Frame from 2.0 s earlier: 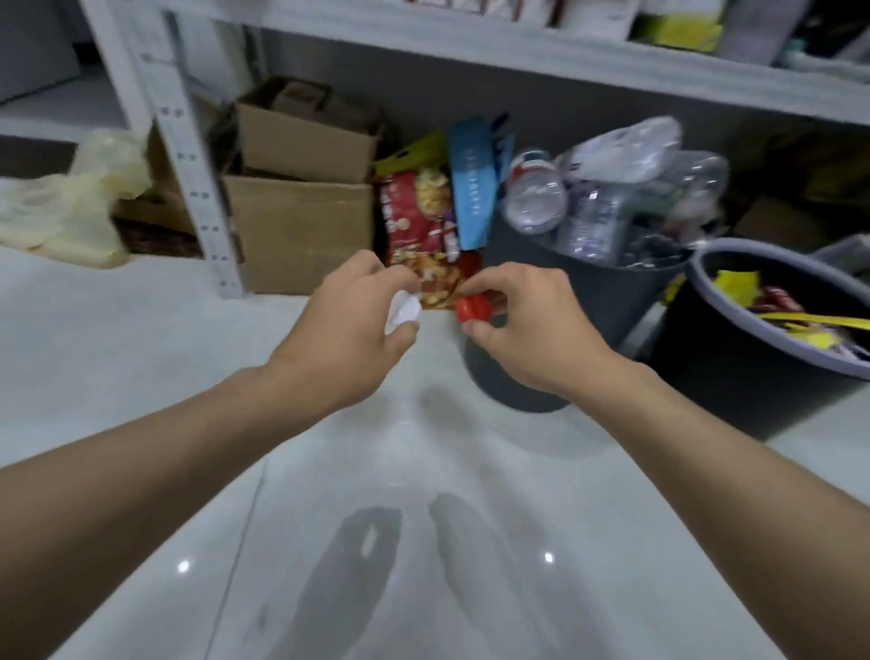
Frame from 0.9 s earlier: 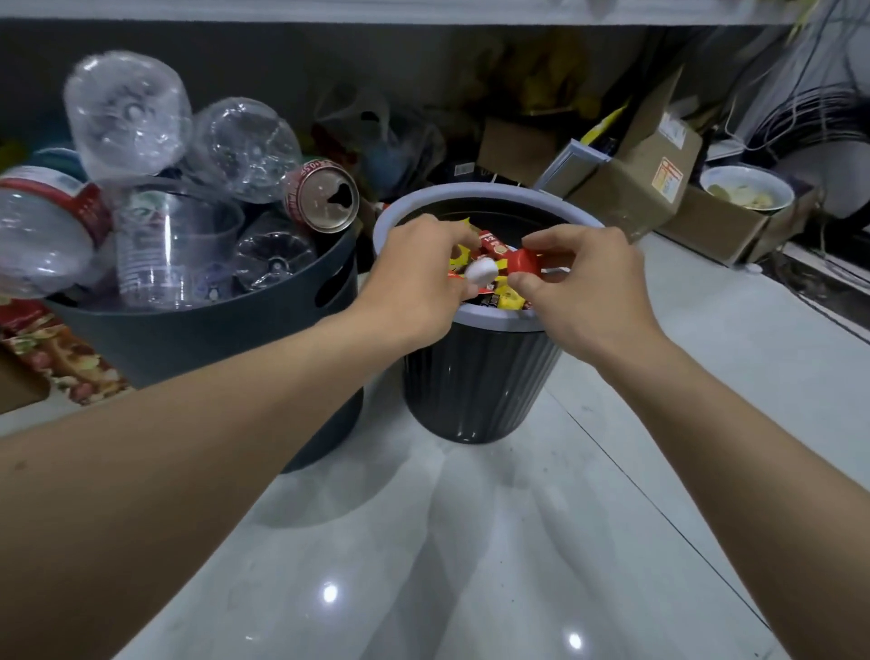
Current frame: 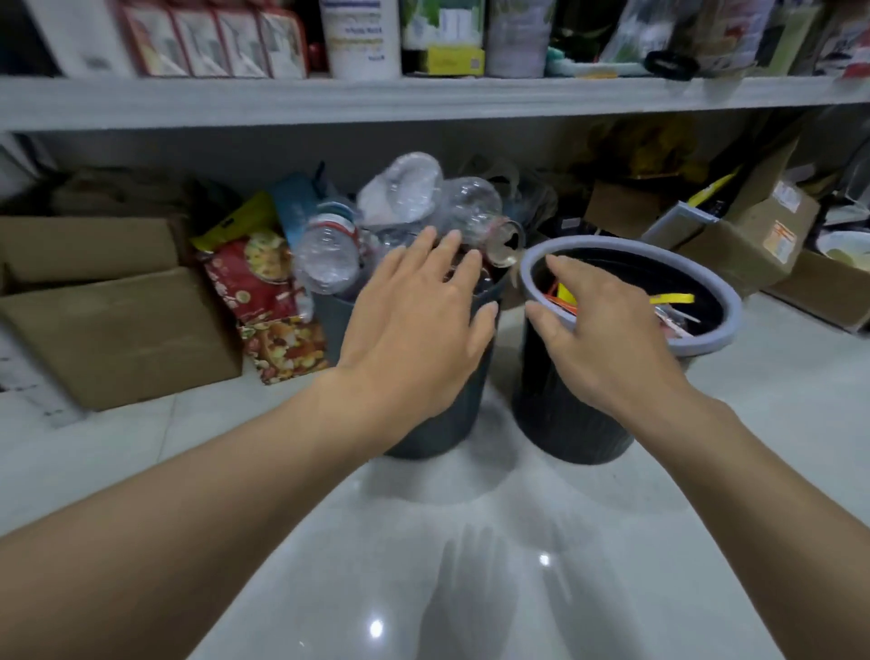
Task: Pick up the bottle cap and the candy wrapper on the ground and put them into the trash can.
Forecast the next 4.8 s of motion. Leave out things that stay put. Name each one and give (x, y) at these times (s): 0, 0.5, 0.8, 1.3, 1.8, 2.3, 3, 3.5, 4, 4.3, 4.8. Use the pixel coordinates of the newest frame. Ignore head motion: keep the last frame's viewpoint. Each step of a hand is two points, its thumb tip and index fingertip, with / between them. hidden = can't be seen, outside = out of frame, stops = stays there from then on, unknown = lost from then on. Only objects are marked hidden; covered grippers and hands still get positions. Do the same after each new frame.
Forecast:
left hand: (494, 297)/(473, 239) outside outside outside unknown
right hand: (529, 301)/(545, 258) (41, 361)/(83, 258) outside outside outside outside outside outside outside outside outside

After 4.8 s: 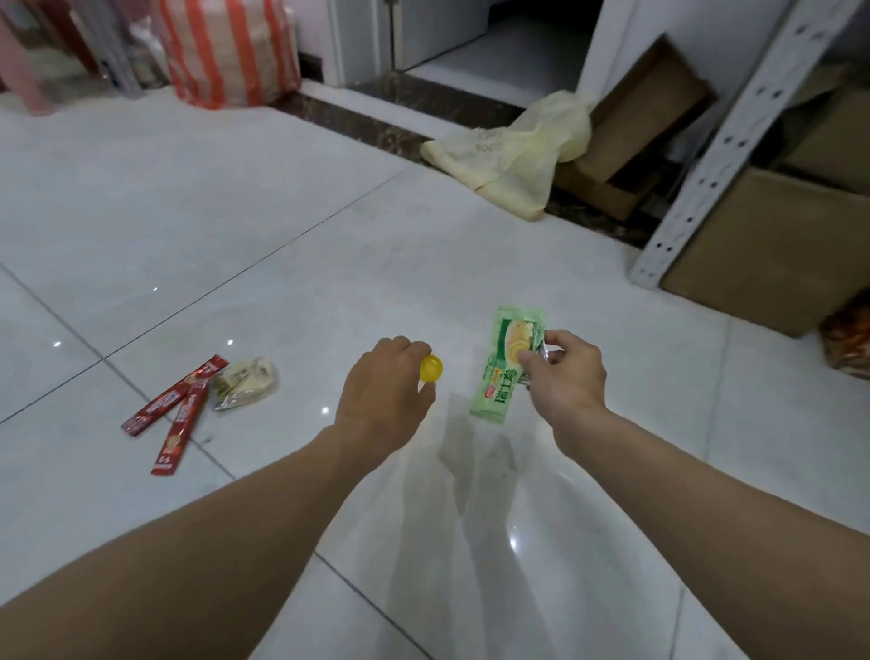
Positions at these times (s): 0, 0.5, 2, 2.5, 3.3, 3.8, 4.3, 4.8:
yellow bottle cap: (430, 369) (686, 345) hidden outside hidden hidden hidden hidden
green snack wrapper: (507, 362) (757, 353) hidden hidden outside outside outside hidden
left hand: (432, 373)/(429, 347) (688, 346)/(682, 311) unknown
right hand: (525, 347)/(525, 337) (789, 325)/(802, 331) unknown

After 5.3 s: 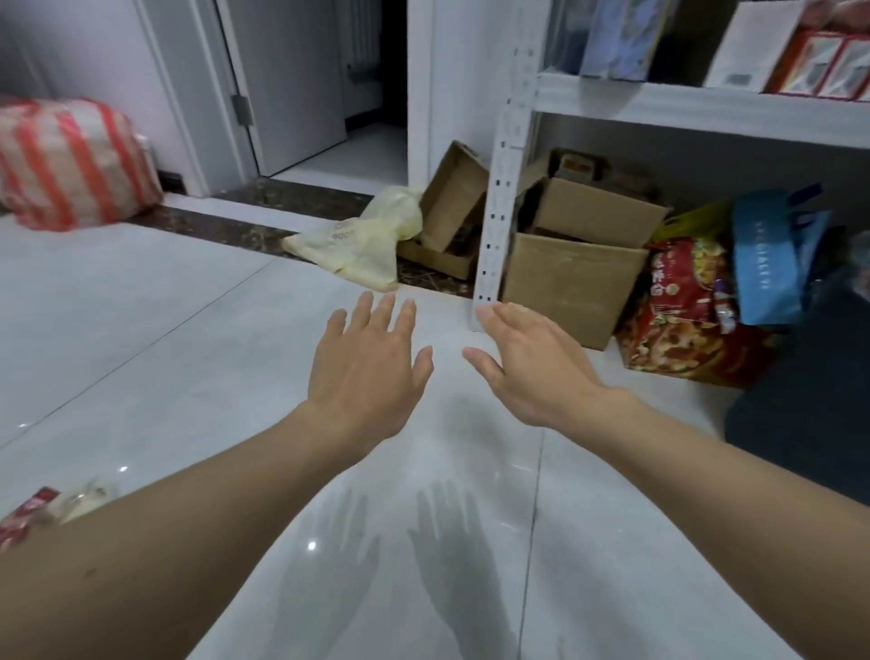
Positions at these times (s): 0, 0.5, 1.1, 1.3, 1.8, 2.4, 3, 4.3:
red Nescafe stick wrapper: hidden (9, 544) (9, 544) (9, 544) (9, 544) (20, 547) (96, 478) (188, 489)
beige candy wrapper: (84, 501) (84, 501) (84, 501) (84, 501) (84, 501) (84, 501) (84, 501) (139, 506)
left hand: (432, 339)/(410, 289) (220, 376)/(200, 327) (14, 458)/outside outside (10, 587)/outside outside (62, 514)/(52, 480) (149, 507)/(131, 474)
right hand: (465, 341)/(478, 298) (233, 388)/(253, 339) (74, 478)/(99, 422) (38, 503)/(62, 447) (20, 532)/(41, 483) (37, 541)/(61, 497) (81, 490)/(79, 493) (170, 482)/(183, 456)

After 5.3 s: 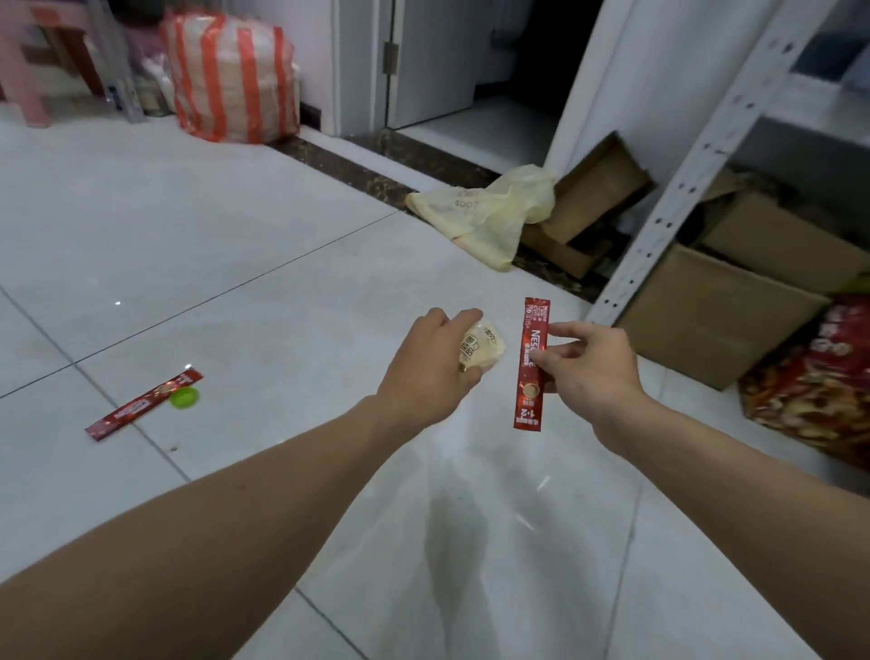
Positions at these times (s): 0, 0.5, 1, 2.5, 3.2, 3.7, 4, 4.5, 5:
red Nescafe stick wrapper: (531, 363) outside outside outside hidden hidden hidden hidden hidden
beige candy wrapper: (478, 347) outside outside outside outside outside hidden hidden hidden
left hand: (486, 359)/(480, 301) outside outside outside outside outside outside (590, 217)/(543, 163) (237, 290)/(209, 226)
right hand: (532, 350)/(544, 328) outside outside outside outside outside outside (592, 261)/(620, 198) (256, 311)/(282, 249)

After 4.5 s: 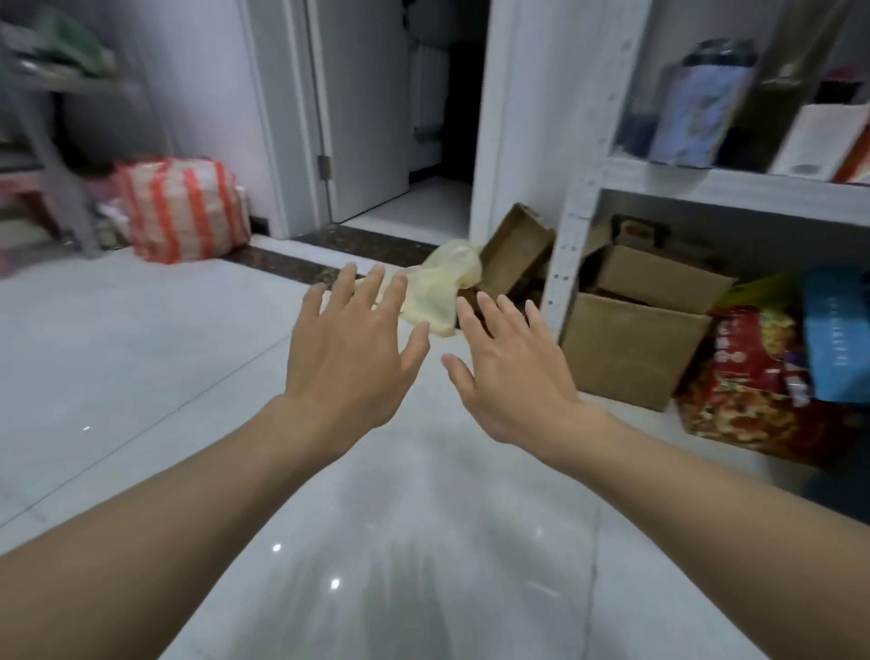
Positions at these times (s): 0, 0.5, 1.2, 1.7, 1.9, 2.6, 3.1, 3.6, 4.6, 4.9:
red Nescafe stick wrapper: hidden hidden (54, 545) (54, 545) (54, 545) (54, 545) (88, 524) (100, 519) (236, 425) (374, 394)
clear plastic sleeve: hidden outside outside outside outside (107, 590) (124, 574) (135, 552) (268, 468) (409, 440)
left hand: (423, 319)/(394, 278) (157, 422)/(131, 370) (115, 604)/(83, 556) outside/(124, 590) (134, 615)/(115, 550) (183, 557)/(156, 498) (95, 549)/(89, 508) (82, 553)/(105, 511) (237, 462)/(248, 407) (380, 427)/(382, 372)
right hand: (444, 346)/(463, 291) (177, 436)/(201, 375) (98, 537)/(123, 473) (127, 550)/(148, 488) (146, 561)/(174, 515) (170, 551)/(180, 545) (183, 533)/(190, 526) (189, 517)/(195, 509) (309, 430)/(310, 419) (433, 395)/(434, 382)

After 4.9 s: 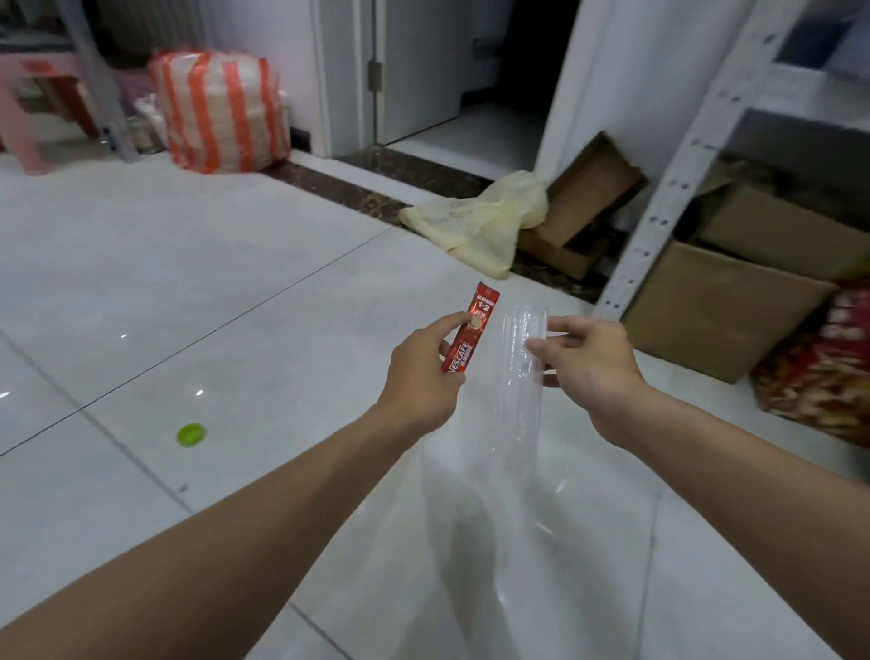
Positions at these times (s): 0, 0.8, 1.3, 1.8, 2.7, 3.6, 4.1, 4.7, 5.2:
red Nescafe stick wrapper: (469, 331) outside outside outside hidden hidden hidden hidden hidden
clear plastic sleeve: (519, 388) outside outside outside outside hidden hidden hidden hidden
left hand: (464, 369)/(471, 307) outside outside outside outside outside outside (543, 277)/(522, 223) (365, 344)/(347, 299)
right hand: (529, 339)/(532, 324) outside outside unknown

